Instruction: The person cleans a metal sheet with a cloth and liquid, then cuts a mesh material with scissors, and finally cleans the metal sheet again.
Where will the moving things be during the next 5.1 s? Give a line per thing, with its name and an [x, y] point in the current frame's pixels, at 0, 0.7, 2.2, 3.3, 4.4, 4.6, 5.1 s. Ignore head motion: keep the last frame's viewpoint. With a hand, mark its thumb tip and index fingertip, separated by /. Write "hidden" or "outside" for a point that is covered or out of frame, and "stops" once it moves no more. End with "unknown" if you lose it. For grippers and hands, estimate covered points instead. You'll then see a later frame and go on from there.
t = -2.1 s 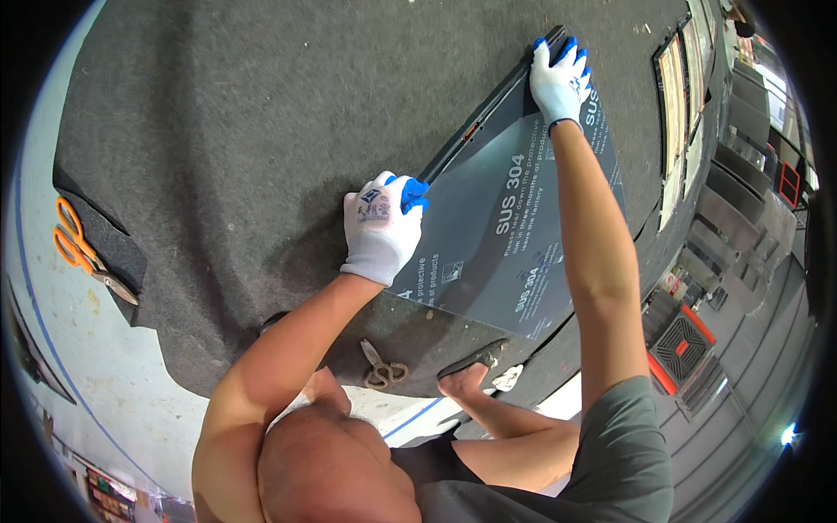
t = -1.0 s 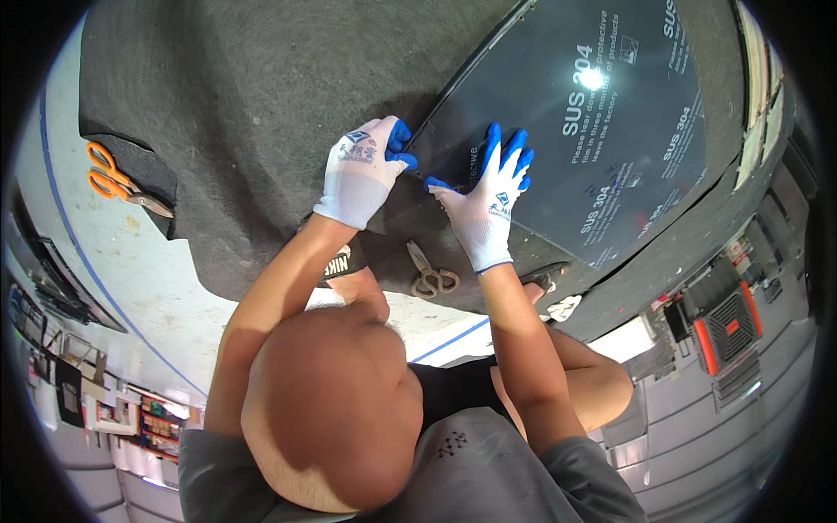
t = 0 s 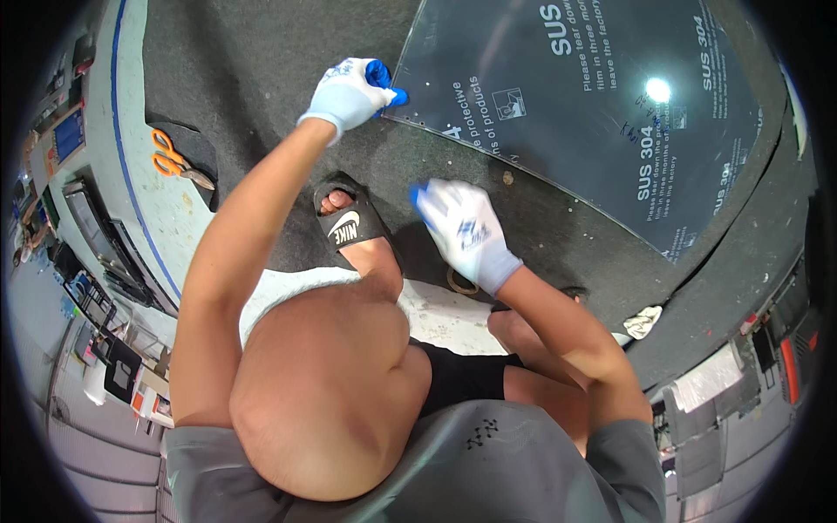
large brass-handled scissors: [459, 280] [425, 196] [660, 295] [663, 278] [739, 171] [760, 168] [766, 138]
left hand: [399, 88]/[381, 88] [412, 69]/[391, 59] [648, 225]/[677, 231] [655, 239]/[680, 236] [718, 89]/[731, 72] [717, 92]/[729, 76] [720, 99]/[733, 83]
right hand: [435, 225]/[424, 194] [459, 230]/[459, 195] [635, 293]/[630, 285] [636, 284]/[638, 278] [709, 171]/[713, 170] [734, 166]/[733, 162] [748, 138]/[741, 141]

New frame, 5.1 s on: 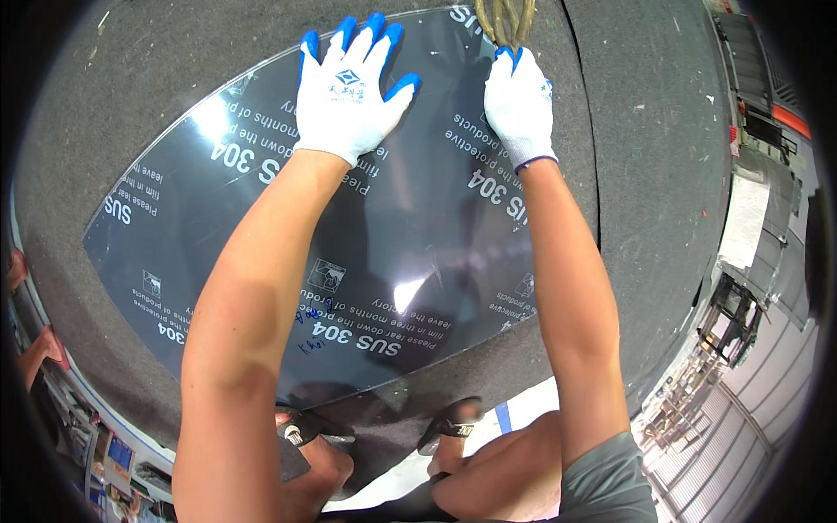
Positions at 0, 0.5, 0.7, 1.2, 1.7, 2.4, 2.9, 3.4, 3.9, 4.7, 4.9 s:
large brass-handled scissors: [506, 29] [290, 37] [137, 172] [119, 174] [121, 173] [452, 164] [655, 213] stops
off-white cloth rag: [586, 341] [586, 341] [586, 341] [586, 341] [586, 341] [586, 341] [586, 341] [566, 300] [502, 171] [507, 271] [507, 272]
left hand: [408, 79]/[398, 27] [247, 203]/[228, 153] [180, 249]/[145, 224] [186, 251]/[149, 224] [180, 254]/[151, 229] [176, 246]/[145, 226] [191, 248]/[181, 214] [430, 174]/[454, 130] [356, 161]/[365, 116] [495, 144]/[498, 104] [486, 147]/[485, 108]
right hand: [506, 54]/[510, 61] [232, 146]/[248, 121] [127, 241]/[134, 211] [103, 242]/[109, 215] [102, 235]/[113, 212] [425, 239]/[429, 214] [617, 298]/[642, 287] [560, 318]/[571, 303] [461, 142]/[471, 104] [489, 307]/[490, 275] [486, 310]/[490, 275]

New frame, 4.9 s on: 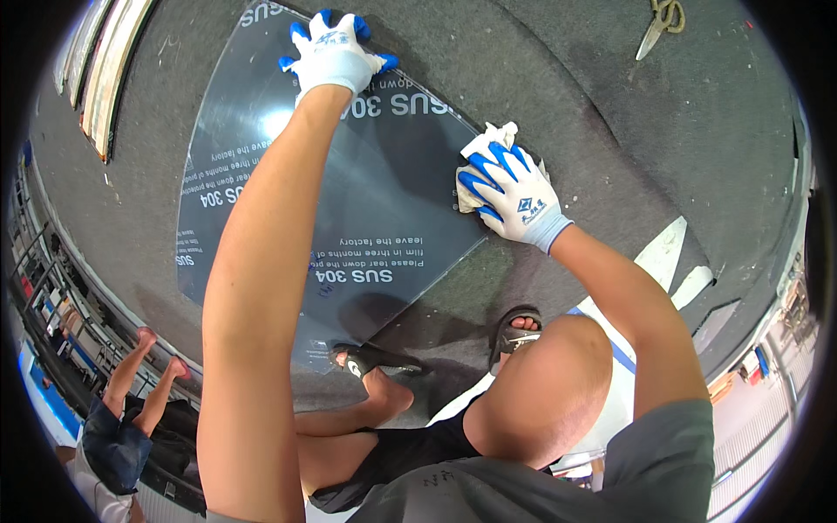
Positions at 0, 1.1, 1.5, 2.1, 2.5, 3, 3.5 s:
off-white cloth rag: [487, 163] [292, 26] [266, 12] [241, 50] [504, 156] [486, 155] [373, 259]
left hand: [383, 62]/[359, 34] [290, 108]/[263, 83] [287, 108]/[256, 91] [247, 114]/[232, 103] [244, 105]/[231, 98] [216, 263]/[205, 245] [323, 381]/[312, 376]
right hand: [484, 212]/[462, 175] [306, 52]/[294, 15] [279, 37]/[271, 9] [270, 69]/[256, 46] [470, 183]/[481, 146] [461, 191]/[465, 154] [393, 280]/[370, 262]

